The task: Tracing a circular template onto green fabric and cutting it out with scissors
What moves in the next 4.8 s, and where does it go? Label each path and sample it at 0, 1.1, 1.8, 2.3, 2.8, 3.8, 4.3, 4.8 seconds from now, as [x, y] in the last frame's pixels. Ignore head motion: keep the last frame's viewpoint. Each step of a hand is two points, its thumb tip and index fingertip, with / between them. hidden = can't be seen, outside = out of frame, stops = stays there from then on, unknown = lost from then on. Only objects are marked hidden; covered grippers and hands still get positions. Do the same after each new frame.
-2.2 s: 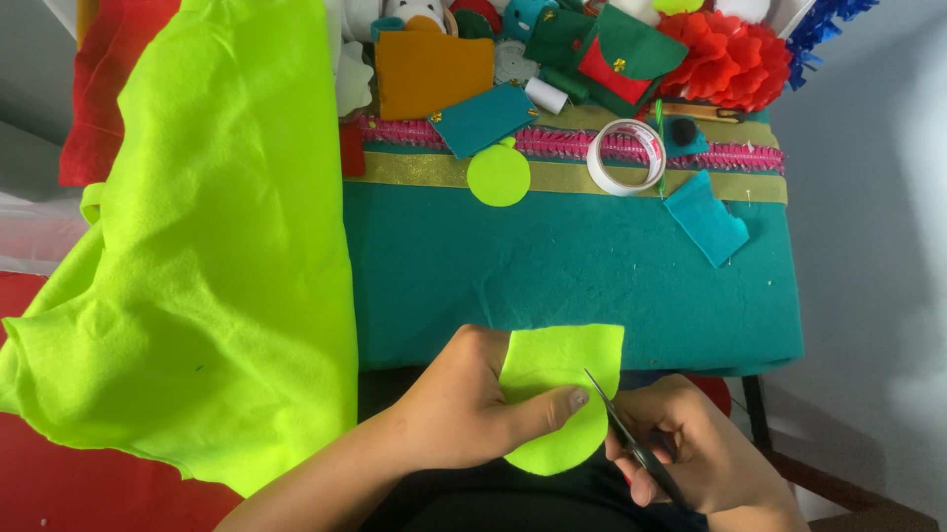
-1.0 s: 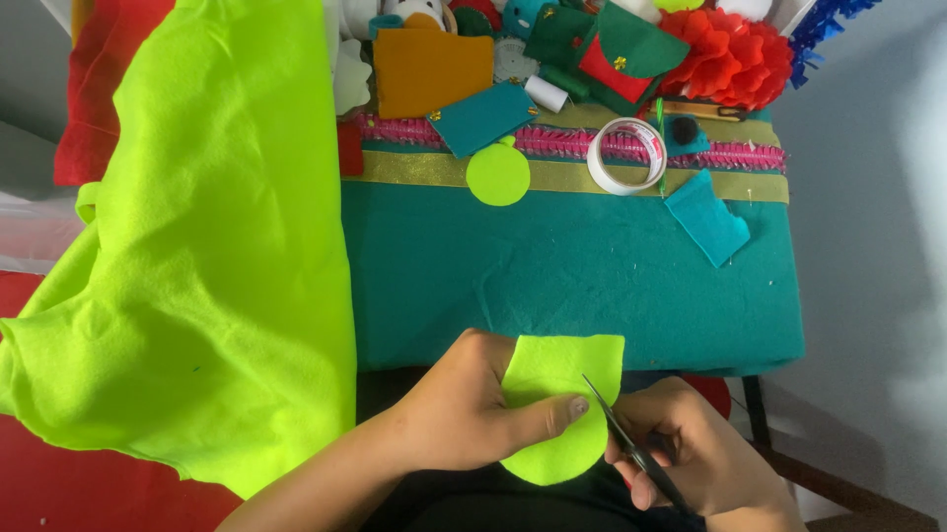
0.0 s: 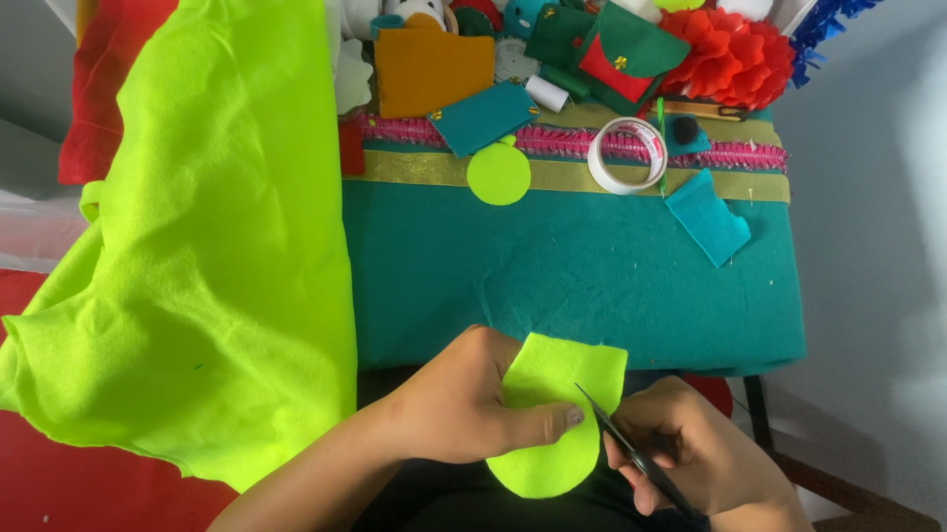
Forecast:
right hand: [596, 485]/[626, 478] [616, 487]/[622, 474] [631, 472]/[610, 476] [599, 466]/[618, 478] [627, 498]/[618, 478] [621, 497]/[618, 477] [608, 503]/[619, 478] [612, 498]/[611, 475]

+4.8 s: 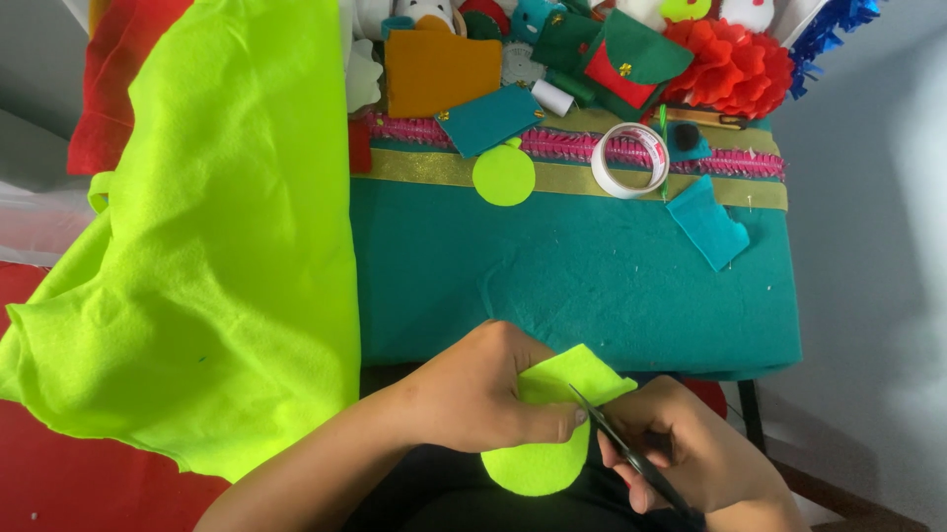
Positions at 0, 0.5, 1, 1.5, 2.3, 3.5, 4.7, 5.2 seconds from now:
black-handled scissors: [627, 452] [634, 416] [635, 422] stops
neon green felt piece with rounded edge: [549, 418] [565, 372] [570, 365] [571, 366] [573, 368] [574, 374] stops
left hand: [580, 419]/[538, 424] [566, 381]/[544, 297] [584, 393]/[563, 361] [590, 394]/[576, 370] [597, 395]/[581, 370] [600, 401]/[588, 383] stops
right hand: [616, 493]/[613, 472] [645, 453]/[614, 448] [644, 466]/[612, 464] [642, 462]/[617, 466] [643, 468]/[627, 469] [645, 466]/[633, 475] stops

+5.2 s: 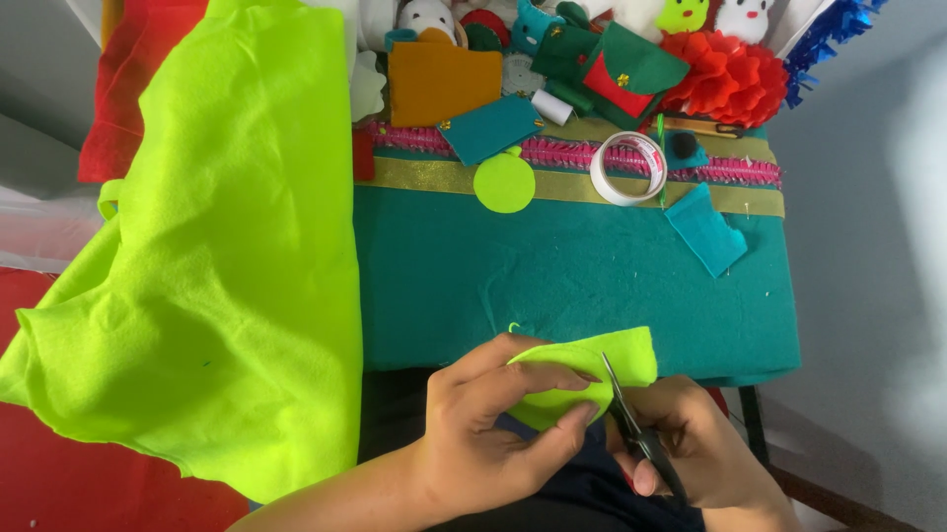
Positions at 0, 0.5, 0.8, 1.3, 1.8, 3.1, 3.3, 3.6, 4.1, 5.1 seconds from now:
neon green felt piece with rounded edge: [571, 381] [573, 385] [570, 382] [570, 386] [571, 400] [569, 407] [567, 406] stops
left hand: [589, 403]/[584, 386] [590, 411]/[584, 389] [589, 409]/[582, 391] [587, 409]/[585, 390] [589, 415]/[594, 401] [590, 423]/[599, 395] [587, 423]/[597, 394] [586, 424]/[594, 391] [585, 435]/[601, 398] [592, 433]/[599, 395]
right hand: [642, 470]/[633, 471] [653, 476]/[591, 445] [646, 470]/[601, 457] [642, 473]/[631, 471] [656, 483]/[591, 434] [657, 478]/[616, 456] [657, 475]/[632, 463] [652, 478]/[633, 464] [654, 480]/[631, 468] [615, 463]/[636, 467]

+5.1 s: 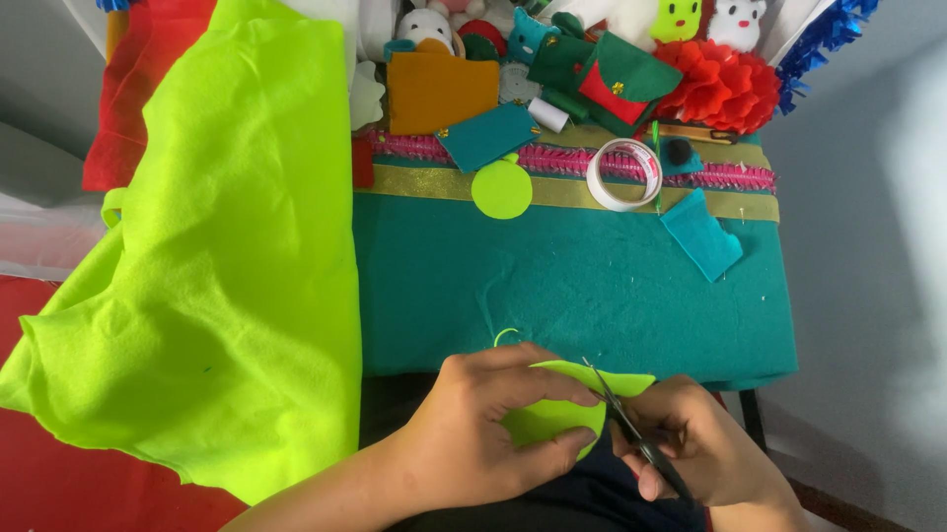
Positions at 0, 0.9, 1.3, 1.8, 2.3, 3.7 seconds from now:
black-handled scissors: [632, 432] [629, 433] [632, 426] [635, 429] [637, 427] [640, 397]
neon green felt piece with rounded edge: [558, 412] [557, 415] [554, 399] [557, 399] [557, 396] [549, 368]
left hand: [589, 435]/[595, 398] [578, 442]/[598, 405] [571, 414]/[584, 403] [589, 422]/[580, 394] [590, 423]/[587, 379] [571, 391]/[576, 341]
right hand: [612, 466]/[634, 470] [630, 482]/[630, 473] [611, 468]/[629, 470] [637, 445]/[637, 472] [645, 466]/[611, 453] [619, 430]/[626, 434]

